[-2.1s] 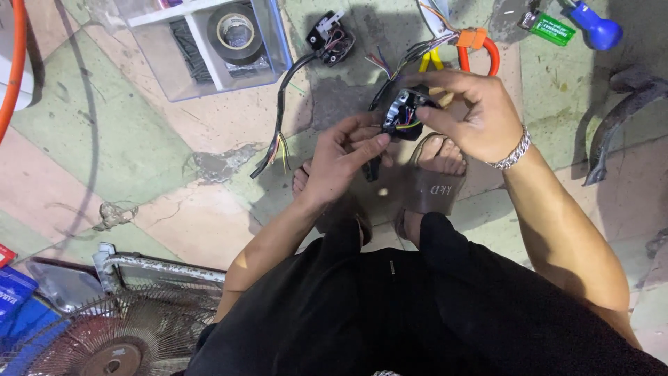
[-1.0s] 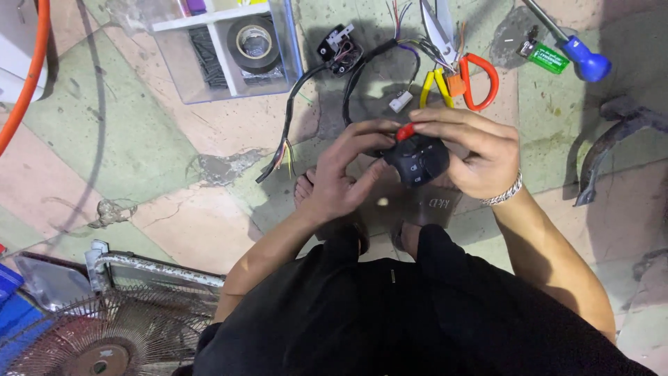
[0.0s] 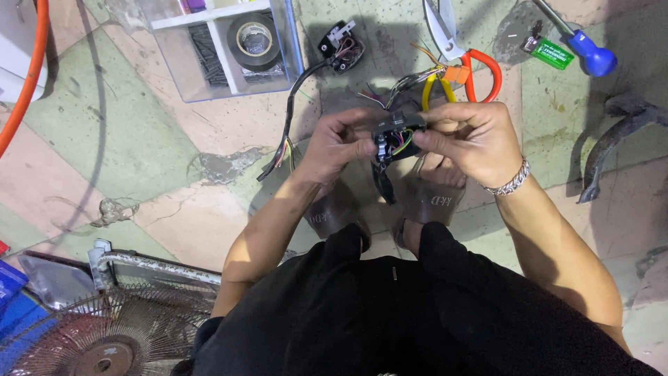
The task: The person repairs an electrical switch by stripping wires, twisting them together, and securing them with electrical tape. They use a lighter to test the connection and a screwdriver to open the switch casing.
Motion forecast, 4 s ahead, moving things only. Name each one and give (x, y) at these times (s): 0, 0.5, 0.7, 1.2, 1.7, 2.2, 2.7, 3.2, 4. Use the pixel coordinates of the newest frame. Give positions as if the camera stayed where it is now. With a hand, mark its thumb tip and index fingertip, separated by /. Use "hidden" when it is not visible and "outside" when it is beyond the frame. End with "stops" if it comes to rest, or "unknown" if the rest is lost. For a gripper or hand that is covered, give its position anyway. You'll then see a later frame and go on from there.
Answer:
black handlebar switch with red button and wire harness: (399, 136) (395, 128) (394, 132) (398, 139) (430, 155) (405, 172) (394, 172) (420, 137) (415, 140)
scissors with yellow and orange handles: (457, 61) (457, 61) (457, 61) (457, 61) (457, 61) (457, 61) (457, 61) (453, 49) (451, 119)
left hand: (378, 147)/(382, 117) (373, 132)/(373, 116) (373, 134)/(377, 118) (377, 143)/(381, 125) (366, 121)/(358, 111) (382, 111)/(368, 88) (360, 111)/(360, 100) (357, 105)/(362, 95) (367, 109)/(362, 104)
right hand: (419, 139)/(422, 120) (411, 125)/(414, 115) (412, 124)/(415, 115) (411, 137)/(415, 129) (437, 163)/(433, 141) (413, 178)/(404, 153) (413, 168)/(388, 148) (455, 100)/(490, 49) (440, 141)/(457, 103)

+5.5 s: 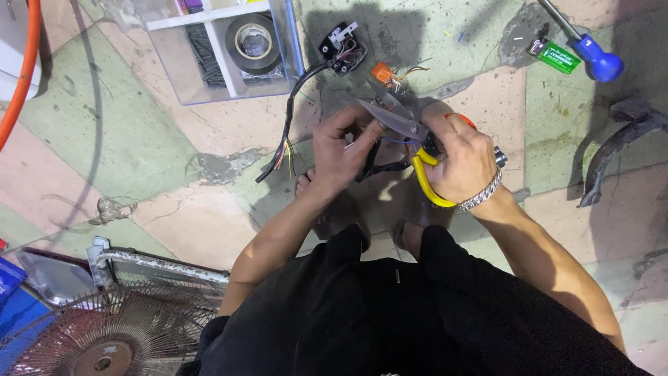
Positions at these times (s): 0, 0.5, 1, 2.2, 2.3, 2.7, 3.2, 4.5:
black handlebar switch with red button and wire harness: (423, 149) (421, 148) (399, 161) (393, 159) (393, 159) (394, 158) (395, 159) (420, 144)
scissors with yellow and orange handles: (420, 136) (419, 133) (410, 141) (412, 147) (414, 147) (411, 147) (409, 149) (434, 66)
left hand: (385, 120)/(379, 121) (379, 122)/(378, 128) (377, 123)/(376, 134) (380, 126)/(385, 125) (381, 125)/(387, 125) (371, 117)/(378, 132) (368, 122)/(377, 130) (337, 97)/(339, 86)
right hand: (421, 150)/(423, 119) (428, 146)/(423, 115) (410, 157)/(414, 127) (407, 167)/(403, 152) (407, 167)/(406, 149) (406, 162)/(414, 138) (403, 168)/(407, 146) (402, 90)/(426, 59)

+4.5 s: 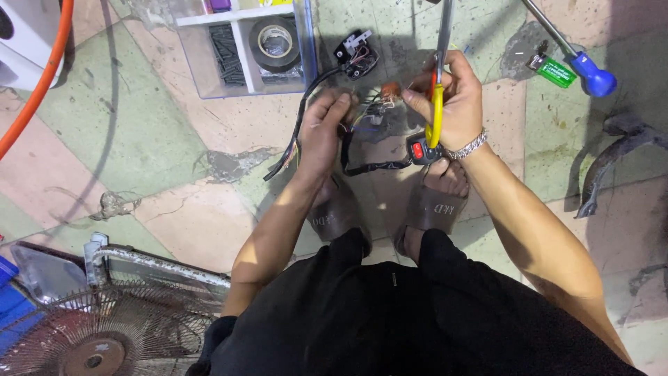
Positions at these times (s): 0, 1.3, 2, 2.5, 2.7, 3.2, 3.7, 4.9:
black handlebar switch with red button and wire harness: (422, 149) (409, 145) (395, 151) (396, 147) (396, 147) (396, 147) (398, 149) (401, 149)
scissors with yellow and orange handles: (438, 73) (457, 68) (420, 131) (418, 131) (420, 131) (422, 133) (419, 131) (473, 74)
left hand: (344, 102)/(346, 92) (394, 129)/(396, 119) (381, 112)/(377, 105) (378, 109)/(373, 118) (382, 110)/(375, 115) (383, 112)/(378, 117) (373, 120)/(378, 114) (405, 135)/(407, 124)
right hand: (405, 98)/(428, 69) (416, 96)/(439, 74) (406, 150)/(423, 121) (405, 151)/(420, 127) (405, 147)/(422, 126) (417, 143)/(422, 126) (426, 136)/(419, 119) (402, 139)/(405, 124)

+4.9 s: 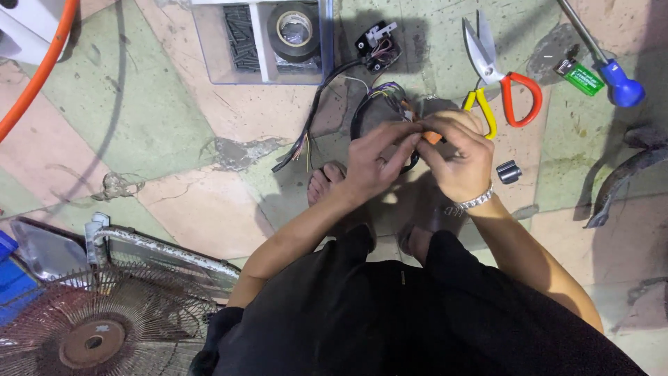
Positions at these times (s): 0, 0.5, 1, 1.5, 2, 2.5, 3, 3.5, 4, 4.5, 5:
small black heat-shrink tube: hidden hidden hidden hidden hidden hidden hidden (382, 101) (381, 100) (389, 115) hidden
left hand: (420, 138)/(423, 126) (385, 119)/(382, 114) (241, 26)/(239, 25) (236, 29)/(229, 38) (234, 32)/(225, 42) (238, 34)/(225, 45) (232, 31)/(224, 37) (376, 108)/(376, 95) (376, 105)/(382, 98) (384, 121)/(377, 105) (407, 141)/(400, 121)
right hand: (415, 141)/(421, 126) (424, 129)/(423, 125) (434, 128)/(435, 119) (429, 124)/(428, 118) (426, 120)/(432, 119) (427, 118)/(429, 111) (426, 117)/(429, 113) (411, 127)/(417, 134) (409, 126)/(413, 133) (412, 128)/(412, 132) (400, 140)/(409, 127)

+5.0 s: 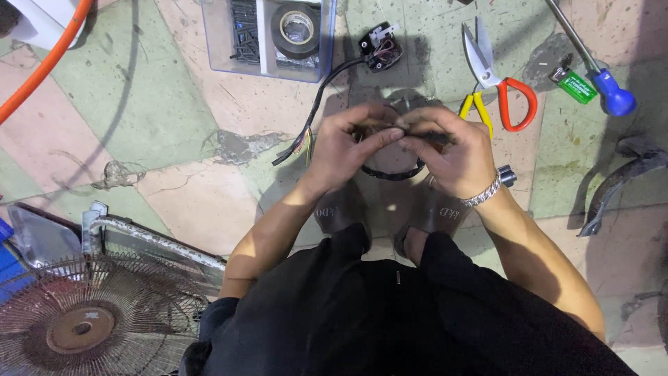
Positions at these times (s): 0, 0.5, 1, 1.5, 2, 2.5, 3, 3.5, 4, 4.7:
black handlebar switch with red button and wire harness: (417, 157) (417, 145) (417, 157) (422, 141) (405, 161) (425, 149) (425, 149) (426, 150) (424, 149) (419, 158)
left hand: (404, 137)/(398, 118) (392, 127)/(394, 118) (395, 119)/(397, 113) (369, 98)/(357, 84) (390, 103)/(386, 96) (408, 122)/(408, 111) (410, 123)/(405, 109) (410, 129)/(404, 108) (413, 127)/(409, 110) (406, 135)/(407, 124)
right hand: (398, 137)/(407, 125) (409, 127)/(409, 124) (402, 126)/(403, 121) (427, 116)/(427, 116) (408, 138)/(405, 134) (429, 117)/(425, 111) (419, 119)/(415, 116) (416, 124)/(412, 120) (417, 125)/(415, 121) (421, 134)/(416, 128)

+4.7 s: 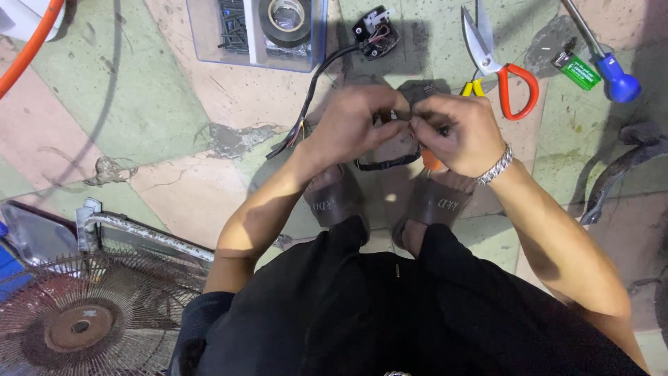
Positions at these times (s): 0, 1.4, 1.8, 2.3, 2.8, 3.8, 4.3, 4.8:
black handlebar switch with red button and wire harness: (417, 147) (413, 145) (412, 146) (426, 136) (428, 133) (425, 133) (425, 129) (420, 137)
left hand: (403, 124)/(405, 111) (399, 128)/(392, 99) (405, 134)/(394, 109) (390, 125)/(397, 93) (395, 130)/(391, 130) (383, 128)/(387, 117) (386, 122)/(387, 110) (389, 123)/(379, 126)
right hand: (419, 122)/(414, 116) (412, 127)/(409, 121) (408, 132)/(415, 110) (401, 137)/(407, 106) (391, 129)/(398, 108) (394, 122)/(403, 122) (394, 118)/(405, 115) (399, 123)/(402, 119)

